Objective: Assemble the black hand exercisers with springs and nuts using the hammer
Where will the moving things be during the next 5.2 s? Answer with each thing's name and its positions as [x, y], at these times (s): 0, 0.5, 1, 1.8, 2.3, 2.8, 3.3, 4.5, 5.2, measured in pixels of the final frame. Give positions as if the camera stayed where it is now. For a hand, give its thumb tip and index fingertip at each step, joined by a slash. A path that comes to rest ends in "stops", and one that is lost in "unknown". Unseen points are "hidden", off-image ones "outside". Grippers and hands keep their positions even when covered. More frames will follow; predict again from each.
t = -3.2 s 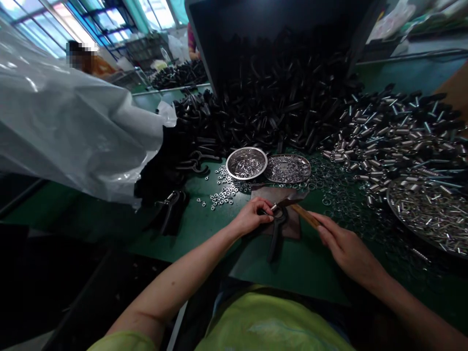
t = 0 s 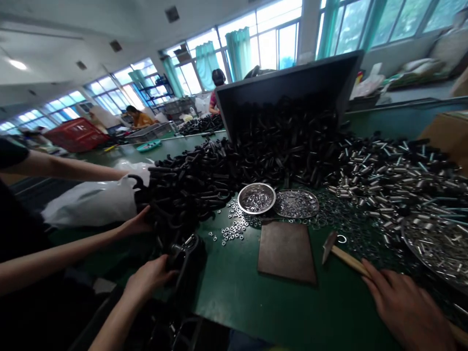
wooden-handled hammer: [358, 266] [399, 297] stops
assembled black hand exerciser: [189, 250] [191, 263] stops
black exerciser handle with spring slot: hidden [291, 181] [285, 167] [246, 235] [241, 250] [252, 266] [274, 276] [279, 261] [283, 262]
small steel spring: hidden hidden hidden [326, 225] [292, 264] [280, 259] [284, 254] [289, 247] [287, 241]
right hand: [370, 280]/[363, 262] [372, 278]/[363, 262] [352, 195]/[345, 198] [324, 225]/[321, 221] [289, 266]/[288, 259] [280, 259]/[278, 253] [282, 258]/[278, 250] [315, 221]/[315, 223] [290, 250]/[282, 247]

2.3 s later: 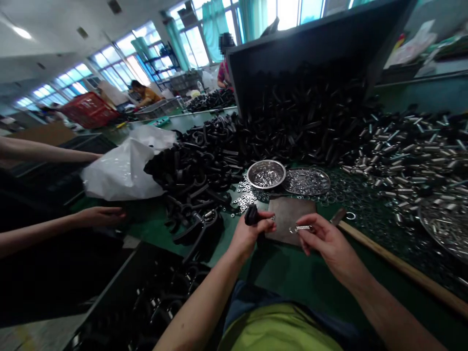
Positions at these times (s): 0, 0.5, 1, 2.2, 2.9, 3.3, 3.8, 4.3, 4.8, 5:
black exerciser handle with spring slot: [252, 215] [263, 229] [282, 239] [289, 227] [292, 228] [287, 226] [278, 222] [281, 226] [281, 226] [279, 221]
small steel spring: [302, 229] [290, 225] [296, 219] [299, 216] [298, 212] [297, 209] [282, 201] [274, 201] stops
adjusting screw with black knob: hidden hidden hidden hidden hidden hidden hidden [323, 186] [288, 216] [288, 212]
left hand: [272, 219]/[272, 213] [284, 232]/[285, 228] [299, 233]/[294, 233] [299, 224]/[298, 231] [300, 217]/[303, 230] [293, 212]/[298, 226] [280, 205]/[286, 214] [277, 206]/[281, 211] stops
right hand: [300, 229]/[298, 225] [290, 223]/[289, 220] [293, 222]/[290, 215] [327, 197]/[327, 200] [301, 218]/[292, 216] [351, 181]/[350, 181] [384, 161]/[378, 160] [328, 186]/[325, 179] [292, 213]/[289, 218] [291, 216]/[288, 211]

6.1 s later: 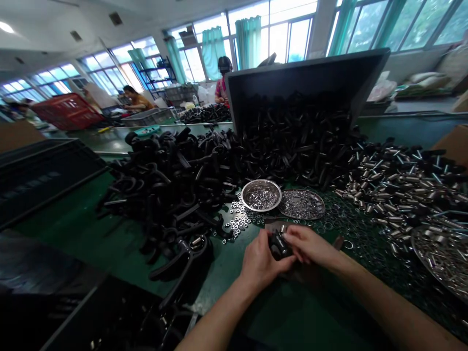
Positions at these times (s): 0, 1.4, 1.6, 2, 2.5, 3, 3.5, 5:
wooden-handled hammer: [388, 288] [388, 288] [388, 288] [388, 288] [388, 288] [388, 288] [388, 288] [415, 310]
black exerciser handle with spring slot: [278, 248] [285, 261] [285, 262] [286, 263] [277, 244] [271, 255] [273, 253] [287, 259]
small steel spring: [284, 230] hidden hidden [295, 248] [291, 240] [271, 228] [274, 227] [297, 247]
left hand: [292, 258]/[277, 238] [293, 278]/[284, 250] [294, 276]/[284, 252] [295, 279]/[290, 246] [288, 253]/[280, 235] [260, 232]/[270, 240] [263, 232]/[273, 239] [295, 277]/[286, 249]
right hand: [281, 230]/[285, 240] [286, 240]/[288, 246] [285, 245]/[286, 251] [299, 207]/[295, 207] [303, 201]/[298, 199] [300, 209]/[299, 209] [297, 208]/[296, 208] [333, 263]/[334, 252]

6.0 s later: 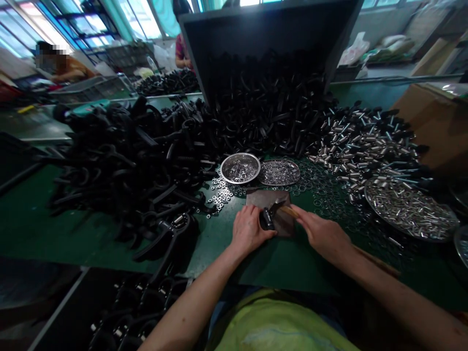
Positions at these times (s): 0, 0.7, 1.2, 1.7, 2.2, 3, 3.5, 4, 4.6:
wooden-handled hammer: [322, 232] [367, 244] stops
black exerciser handle with spring slot: [266, 219] [280, 219] [282, 223] [282, 231] [277, 229] [276, 239] [274, 235] stops
black hooked exerciser handle: hidden hidden [207, 172] [255, 213] [253, 217] [258, 227] [255, 229] stops
small steel spring: hidden [283, 195] [278, 199] [277, 203] [268, 208] [274, 218] [270, 211] stops
adjusting screw with black knob: hidden hidden hidden [299, 227] [281, 225] [282, 224] stops
left hand: [274, 233]/[264, 213] [246, 213]/[253, 201] [207, 187]/[212, 176] [285, 233]/[271, 215] [274, 231]/[257, 200] [279, 246]/[261, 206] [259, 198]/[258, 189] [237, 170]/[237, 168] [250, 200]/[249, 199]
right hand: [301, 222]/[292, 207] [277, 207]/[274, 203] [278, 210]/[275, 208] [281, 217]/[276, 220] [279, 214]/[274, 215] [268, 226]/[266, 225] [266, 197]/[270, 200] [245, 169]/[246, 170] [271, 197]/[266, 197]

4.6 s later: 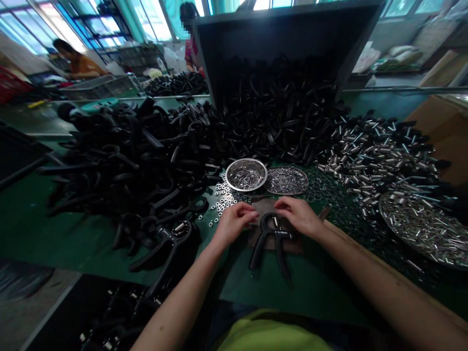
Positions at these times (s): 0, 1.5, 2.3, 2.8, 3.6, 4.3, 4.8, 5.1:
wooden-handled hammer: [377, 261] [334, 243] [356, 264] [370, 259] stops
black exerciser handle with spring slot: [281, 250] [282, 249] [276, 246] [271, 242] [264, 235] stops
black hooked exerciser handle: [259, 242] [265, 228] [263, 226] [270, 232] [284, 244] stops
left hand: [257, 211]/[256, 211] [267, 241]/[273, 228] [265, 238]/[268, 225] unknown
right hand: [279, 209]/[274, 209] [302, 229]/[293, 213] [320, 239]/[313, 221] [310, 208]/[305, 205] unknown

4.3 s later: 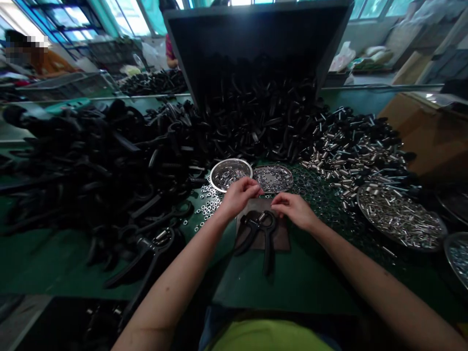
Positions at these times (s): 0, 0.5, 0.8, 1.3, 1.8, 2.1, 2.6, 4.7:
wooden-handled hammer: [349, 250] [349, 250] [349, 250] [349, 250] [356, 246] [315, 220] [299, 228] [318, 228]
black exerciser handle with spring slot: [249, 235] [250, 232] [253, 233] [255, 233] [251, 240] [252, 241] [253, 238] [165, 203]
black hooked exerciser handle: [269, 241] [268, 245] [269, 245] [272, 241] [273, 241] [272, 241] [271, 241] [141, 219]
left hand: [260, 186]/[259, 188] [258, 226]/[257, 226] [265, 226]/[264, 229] [269, 227]/[264, 228] [263, 226]/[262, 227] [262, 227]/[260, 226] [262, 227]/[261, 226] [166, 208]/[171, 200]
right hand: [272, 205]/[272, 206] [267, 212]/[265, 213] [266, 212]/[266, 213] [282, 220]/[280, 211] [335, 237]/[333, 232] [314, 229]/[302, 207] [298, 234]/[289, 219] [323, 239]/[318, 227]

